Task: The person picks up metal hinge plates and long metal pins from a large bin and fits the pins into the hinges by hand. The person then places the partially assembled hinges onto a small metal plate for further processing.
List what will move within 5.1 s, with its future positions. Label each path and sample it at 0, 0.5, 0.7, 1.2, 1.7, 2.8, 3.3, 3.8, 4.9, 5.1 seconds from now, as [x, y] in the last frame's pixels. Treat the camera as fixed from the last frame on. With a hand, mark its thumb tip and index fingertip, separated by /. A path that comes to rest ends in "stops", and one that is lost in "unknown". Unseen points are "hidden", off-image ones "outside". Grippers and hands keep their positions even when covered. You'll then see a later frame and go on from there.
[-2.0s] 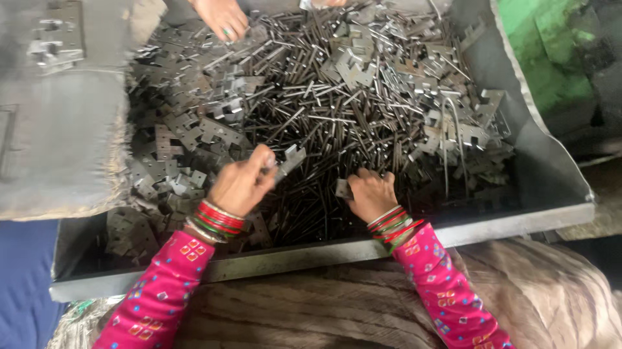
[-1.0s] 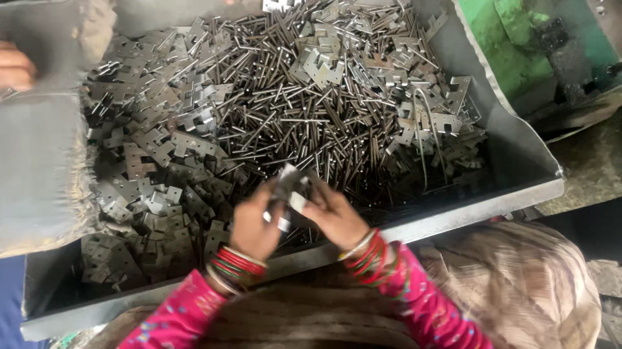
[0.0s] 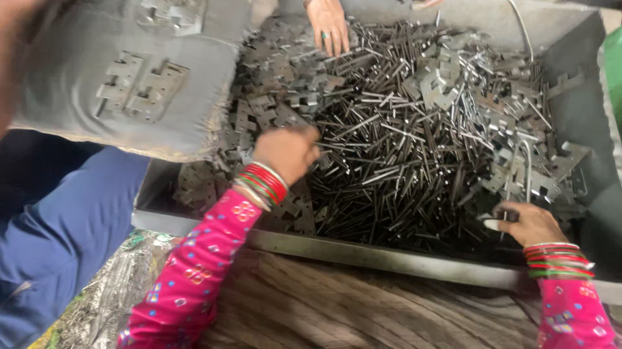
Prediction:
notched hinge plate: [505, 215] [513, 187] [558, 215] [434, 176] [461, 205] [387, 175] [358, 129] [102, 58] [104, 78] [104, 78]
notched hinge plate: hidden hidden hidden [360, 165] [373, 169] [385, 174] [358, 129] [102, 58] [102, 78] [102, 78]
notched hinge plate: hidden hidden hidden hidden hidden hidden hidden hidden [473, 208] [396, 198]
left hand: [310, 149]/[302, 144] [319, 189]/[317, 189] [319, 184]/[320, 184] [348, 164]/[346, 145] [349, 165]/[350, 160] [358, 182]/[366, 166] [329, 148]/[338, 131] [100, 72]/[92, 64] [298, 157]/[290, 159] [317, 140]/[311, 136]
right hand: [494, 225]/[496, 210] [560, 199]/[552, 188] [613, 200]/[555, 184] [427, 177]/[441, 171] [454, 190]/[446, 183] [473, 179]/[481, 176] [470, 190]/[493, 189] [469, 194]/[489, 193] [467, 199]/[461, 186] [382, 205]/[396, 204]

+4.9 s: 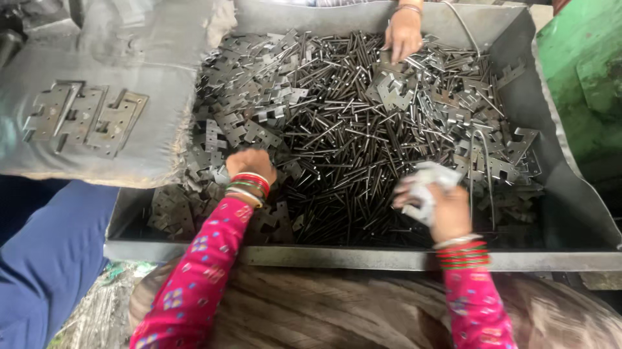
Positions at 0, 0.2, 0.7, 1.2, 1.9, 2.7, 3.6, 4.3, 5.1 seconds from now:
notched hinge plate: [428, 191] [364, 193] [416, 188] [346, 199] [248, 162] [127, 115] hidden hidden hidden
notched hinge plate: hidden [292, 146] [307, 161] [342, 198] [245, 161] [125, 115] hidden hidden hidden
notched hinge plate: hidden hidden hidden hidden hidden [471, 191] [427, 170] [327, 171] [133, 88]
notched hinge plate: hidden hidden hidden hidden hidden hidden [314, 171] [325, 171] [133, 88]
left hand: [269, 166]/[261, 168] [283, 147]/[276, 144] [306, 157]/[311, 150] [346, 207]/[340, 175] [191, 124]/[173, 105] [290, 217]/[289, 207] [303, 157]/[304, 166] [317, 179]/[320, 164] [136, 105]/[131, 91]
right hand: [425, 184]/[418, 173] [352, 201]/[366, 198] [390, 192]/[398, 188] [359, 181]/[347, 178] [435, 205]/[443, 195] [494, 163]/[464, 159] [440, 151]/[428, 151] [377, 189]/[386, 174] [434, 202]/[441, 185]

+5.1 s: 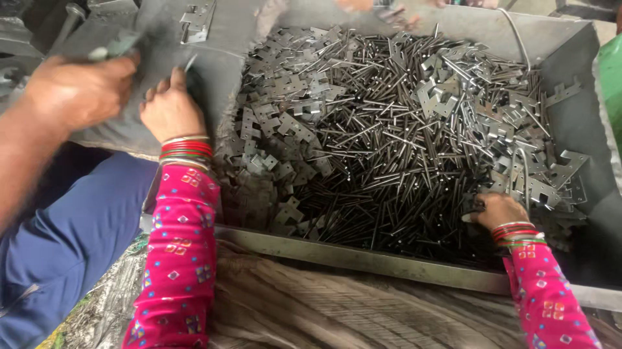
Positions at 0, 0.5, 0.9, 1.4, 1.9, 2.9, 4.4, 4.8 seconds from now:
notched hinge plate: [187, 70] [186, 93] [186, 93] hidden hidden hidden hidden hidden
notched hinge plate: [187, 70] [184, 93] [184, 93] hidden hidden hidden hidden hidden
notched hinge plate: hidden [579, 167] [394, 198] [457, 200] [384, 191] [183, 76] [176, 94] [176, 94]
notched hinge plate: hidden hidden hidden [320, 107] [369, 188] [183, 76] [174, 93] [174, 93]
notched hinge plate: hidden hidden hidden hidden hidden hidden [433, 167] [372, 191]
notched hinge plate: hidden hidden hidden hidden hidden hidden [308, 125] [368, 190]
left hand: [188, 86]/[185, 73] [287, 160]/[275, 152] [285, 141]/[273, 139] [303, 119]/[304, 101] [361, 192]/[363, 176] [179, 89]/[176, 78] [307, 116]/[310, 111] [373, 206]/[367, 179]
right hand: [467, 218]/[477, 202] [587, 206]/[584, 196] [385, 204]/[390, 194] [448, 191]/[441, 184] [400, 202]/[393, 185] [469, 213]/[493, 210] [409, 173]/[404, 171] [385, 188]/[375, 183]

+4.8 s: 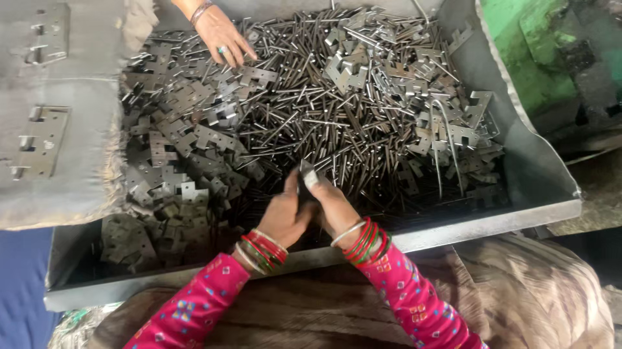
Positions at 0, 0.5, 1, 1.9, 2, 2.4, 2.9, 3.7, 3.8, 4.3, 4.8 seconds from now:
notched hinge plate: [305, 184] [266, 136] outside outside outside outside outside hidden hidden hidden hidden
notched hinge plate: [301, 184] [266, 136] outside outside outside outside outside hidden hidden hidden hidden
notched hinge plate: hidden hidden hidden [450, 152] [431, 150] [331, 188] [330, 186] [374, 181] [372, 181] [310, 180] [41, 118]
notched hinge plate: hidden hidden hidden hidden hidden hidden [283, 194] [283, 168] [257, 159] [299, 175] [41, 118]
left hand: [309, 199]/[296, 174] [247, 160]/[244, 138] outside [260, 223]/[258, 220] [261, 226]/[259, 222] [268, 226]/[264, 205] [271, 206]/[268, 193] [268, 164]/[269, 165] [231, 141]/[255, 149] [289, 189]/[292, 169] [36, 133]/[16, 119]
right hand: [316, 178]/[306, 175] [403, 174]/[416, 167] [404, 176]/[422, 169] [451, 160]/[438, 140] [427, 161]/[417, 142] [335, 202]/[342, 189] [328, 197]/[338, 189] [360, 175]/[353, 166] [358, 175]/[352, 167] [327, 186]/[329, 169] [404, 172]/[414, 163]

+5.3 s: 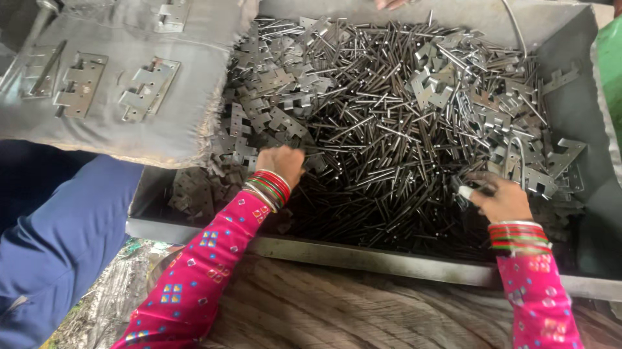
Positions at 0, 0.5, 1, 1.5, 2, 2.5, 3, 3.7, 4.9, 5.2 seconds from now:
notched hinge plate: [476, 184] [550, 159] [390, 205] [439, 185] [376, 198] [235, 56] [203, 71] [157, 93] stops
notched hinge plate: hidden hidden [330, 157] [322, 155] [373, 197] [235, 56] [203, 71] [156, 93] stops
notched hinge plate: hidden hidden hidden hidden hidden hidden [464, 179] [479, 197] [391, 214] [411, 204]
left hand: [303, 167]/[296, 163] [280, 161]/[278, 156] [334, 153]/[327, 141] [321, 142]/[322, 141] [379, 214]/[365, 173] [219, 93]/[220, 83] [186, 63]/[170, 53] [304, 174]/[310, 165] [316, 167]/[323, 163] [322, 145]/[317, 138]
right hand: [462, 194]/[471, 180] [534, 210]/[531, 187] [381, 210]/[395, 203] [419, 188]/[421, 182] [391, 186]/[376, 181] [443, 184]/[454, 180] [451, 185]/[461, 177] [474, 199]/[460, 185] [387, 225]/[393, 212] [405, 213]/[408, 202]

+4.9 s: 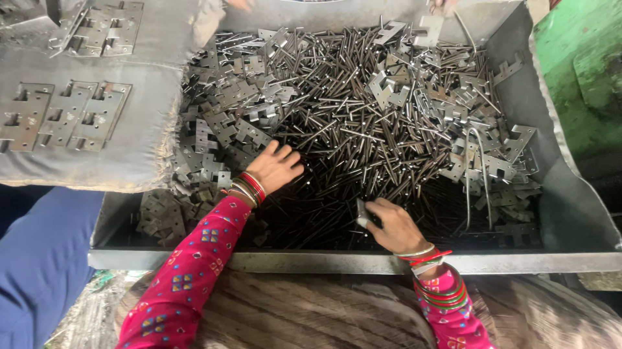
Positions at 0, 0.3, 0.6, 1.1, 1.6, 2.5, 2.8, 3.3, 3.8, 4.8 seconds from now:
U-shaped metal rod: [477, 174] [477, 174] [477, 174] [477, 174] [484, 155] [519, 160] [521, 139] [340, 193] [387, 172] [435, 90]
notched hinge plate: [363, 211] [381, 199] [434, 192] [359, 198] [331, 180] [159, 125] [77, 98] [98, 117] hidden hidden
notched hinge plate: hidden [290, 157] [304, 174] [323, 185] [329, 180] [158, 125] [77, 98] [96, 117] hidden hidden
long metal pin: hidden hidden [403, 203] [371, 193] [341, 183] hidden hidden hidden hidden hidden
left hand: [288, 172]/[295, 168] [290, 150]/[284, 144] [297, 147]/[297, 147] [327, 173]/[321, 168] [321, 179]/[325, 168] [160, 100]/[157, 62] [112, 99]/[89, 65] [339, 207]/[348, 162] [362, 190]/[366, 191] [364, 239]/[343, 231]
right hand: [362, 222]/[366, 208] [376, 208]/[379, 197] [432, 181]/[424, 181] [367, 185]/[358, 176] [449, 190]/[475, 189] [511, 166]/[523, 164] [497, 164]/[510, 162] [375, 208]/[389, 169] [364, 210]/[357, 196] [463, 114]/[463, 105]

